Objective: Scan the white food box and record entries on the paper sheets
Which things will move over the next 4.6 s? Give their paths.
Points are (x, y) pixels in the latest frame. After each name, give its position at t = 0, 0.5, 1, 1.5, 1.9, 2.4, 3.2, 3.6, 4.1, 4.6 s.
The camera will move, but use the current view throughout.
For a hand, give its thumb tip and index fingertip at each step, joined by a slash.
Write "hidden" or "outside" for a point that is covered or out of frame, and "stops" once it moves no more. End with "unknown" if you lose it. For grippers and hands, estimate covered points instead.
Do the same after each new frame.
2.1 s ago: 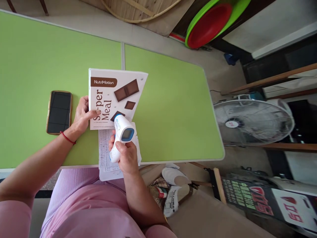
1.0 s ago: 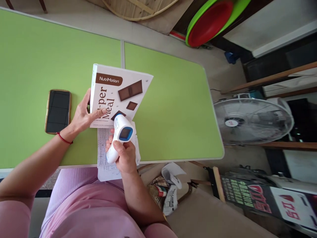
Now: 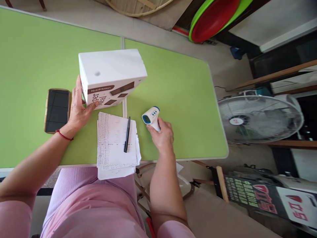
white NutriMotion food box: (111, 76) (119, 73) stops
black pen: (127, 135) (127, 135) (133, 125) (137, 129) (136, 131) (135, 131) (135, 130) (135, 130) (135, 130) (138, 130)
left hand: (99, 105)/(88, 81) (110, 122)/(108, 118) (111, 137)/(111, 119) (112, 139)/(110, 122) stops
right hand: (147, 125)/(154, 117) (125, 127)/(131, 126) (130, 125)/(131, 108) (117, 121)/(118, 121) (117, 120)/(117, 123) (116, 121)/(116, 123) (117, 120)/(117, 123) (117, 121)/(117, 123) (117, 120)/(118, 123) (119, 120)/(120, 123)

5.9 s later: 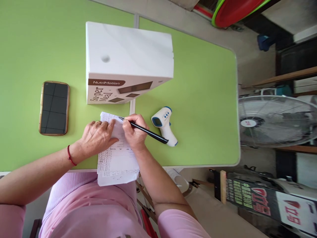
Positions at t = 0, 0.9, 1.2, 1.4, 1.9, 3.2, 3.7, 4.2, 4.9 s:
white NutriMotion food box: (128, 62) (120, 69) (117, 62) (120, 83) (124, 88) (121, 85) (118, 75) (114, 64) (120, 62)
white and blue infrared thermometer scanner: (164, 124) (158, 117) (175, 128) (133, 144) (127, 136) (132, 143) (156, 114) (159, 120) (159, 120)
black pen: (144, 130) (130, 132) (130, 132) (130, 132) (130, 132) (130, 132) (130, 132) (130, 134) (150, 135)
left hand: (114, 138)/(112, 122) (106, 102)/(87, 73) (99, 103)/(85, 79) (100, 106)/(91, 92) (107, 108)/(94, 97) (103, 107)/(93, 94) unknown
right hand: (124, 119)/(124, 121) (152, 124)/(159, 115) (158, 136)/(153, 130) (123, 155)/(118, 149) (116, 142)/(113, 141) (119, 147)/(115, 142) (149, 119)/(158, 113) (129, 125)/(135, 121) (135, 121)/(127, 117)

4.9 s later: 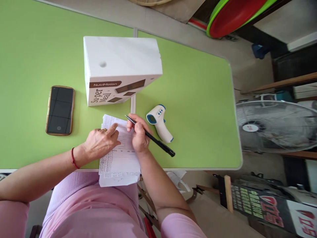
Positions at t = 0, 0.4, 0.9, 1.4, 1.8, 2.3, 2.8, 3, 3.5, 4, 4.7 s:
black pen: (150, 136) (145, 135) (140, 135) stops
right hand: (136, 123)/(128, 119) (121, 124)/(123, 126) (119, 123)/(120, 127) (119, 123)/(120, 126) (120, 123)/(121, 126) stops

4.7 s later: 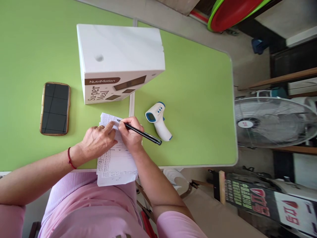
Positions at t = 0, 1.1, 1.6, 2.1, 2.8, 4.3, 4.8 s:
white NutriMotion food box: (120, 62) (120, 62) (116, 63) (114, 47) (125, 86) (123, 84) (122, 78)
white and blue infrared thermometer scanner: (158, 120) (158, 120) (154, 114) (170, 120) (127, 135) (125, 135) (153, 114)
black pen: (140, 132) (145, 137) (130, 137) stops
left hand: (114, 138)/(109, 134) (116, 128)/(113, 125) (103, 105)/(83, 72) (101, 103)/(89, 84) (106, 104)/(99, 98) (104, 104)/(98, 97) unknown
right hand: (120, 121)/(121, 124) (132, 122)/(128, 118) (150, 123)/(152, 112) (155, 127)/(155, 123) (116, 145)/(113, 144) (113, 141)/(111, 141) (146, 121)/(157, 113)

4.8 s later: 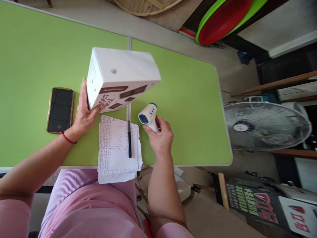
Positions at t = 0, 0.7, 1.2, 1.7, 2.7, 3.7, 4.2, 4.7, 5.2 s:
white NutriMotion food box: (121, 84) (120, 74) stops
black pen: (130, 139) (130, 139) (130, 130) (144, 139) (137, 136) stops
right hand: (144, 124)/(154, 116) (126, 131)/(129, 122) (128, 132)/(130, 110) (129, 127)/(122, 124) (118, 125)/(119, 128) (119, 125)/(120, 128) (119, 125)/(120, 128) (123, 124)/(123, 127) (122, 125)/(123, 128)

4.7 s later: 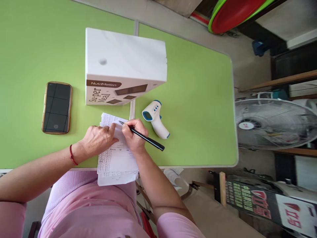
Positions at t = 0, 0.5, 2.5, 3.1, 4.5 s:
white NutriMotion food box: (125, 66) (125, 66) (125, 73) (120, 74) (122, 74)
white and blue infrared thermometer scanner: (155, 118) (155, 118) (155, 118) (152, 113) (123, 121)
black pen: (143, 136) (142, 136) (128, 138) (128, 138) hidden
left hand: (115, 140)/(111, 129) (115, 141)/(111, 129) (103, 106)/(91, 84) (99, 103)/(90, 78) (98, 103)/(91, 79)
right hand: (125, 123)/(125, 126) (123, 124)/(124, 127) (130, 110)/(128, 96) (146, 122)/(155, 115) (115, 129)/(112, 127)

